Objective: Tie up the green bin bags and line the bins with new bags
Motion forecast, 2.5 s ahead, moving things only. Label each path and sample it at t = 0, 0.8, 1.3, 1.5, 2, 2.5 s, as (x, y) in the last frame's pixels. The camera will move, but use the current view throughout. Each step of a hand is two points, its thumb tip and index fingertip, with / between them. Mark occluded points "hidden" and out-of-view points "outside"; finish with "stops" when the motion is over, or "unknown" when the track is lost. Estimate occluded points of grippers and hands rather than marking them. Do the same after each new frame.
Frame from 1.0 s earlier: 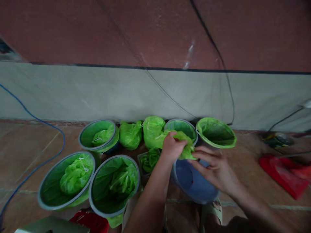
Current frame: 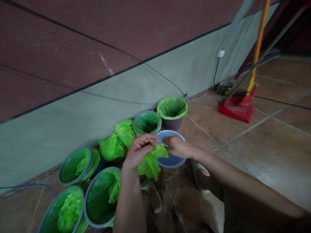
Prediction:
empty green bin bag: (152, 160) (154, 132) (162, 131) (165, 135) (151, 133) (146, 134)
left hand: (154, 147)/(158, 138) (136, 129)/(135, 127) (145, 129)/(149, 126) (152, 136)/(153, 132) (122, 132)/(121, 128) (115, 135)/(117, 129)
right hand: (166, 149)/(163, 150) (173, 119)/(172, 120) (178, 110)/(177, 112) (179, 110)/(177, 112) (171, 120)/(168, 120) (173, 129)/(168, 132)

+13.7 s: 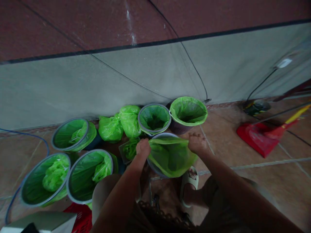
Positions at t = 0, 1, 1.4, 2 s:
left hand: (146, 146)/(148, 144) (152, 146)/(153, 135) (159, 141)/(160, 141) (165, 147)/(162, 143)
right hand: (191, 141)/(188, 137) (176, 138)/(176, 141) (171, 139)/(170, 143) (171, 142)/(170, 144)

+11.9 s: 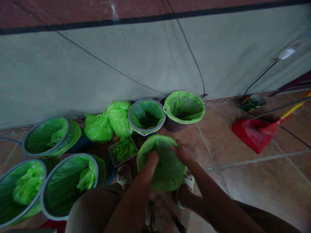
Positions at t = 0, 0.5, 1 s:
left hand: (159, 160)/(159, 160) (151, 137)/(149, 138) (148, 145)/(148, 142)
right hand: (174, 146)/(177, 141) (160, 135)/(160, 137) (162, 141)/(162, 139)

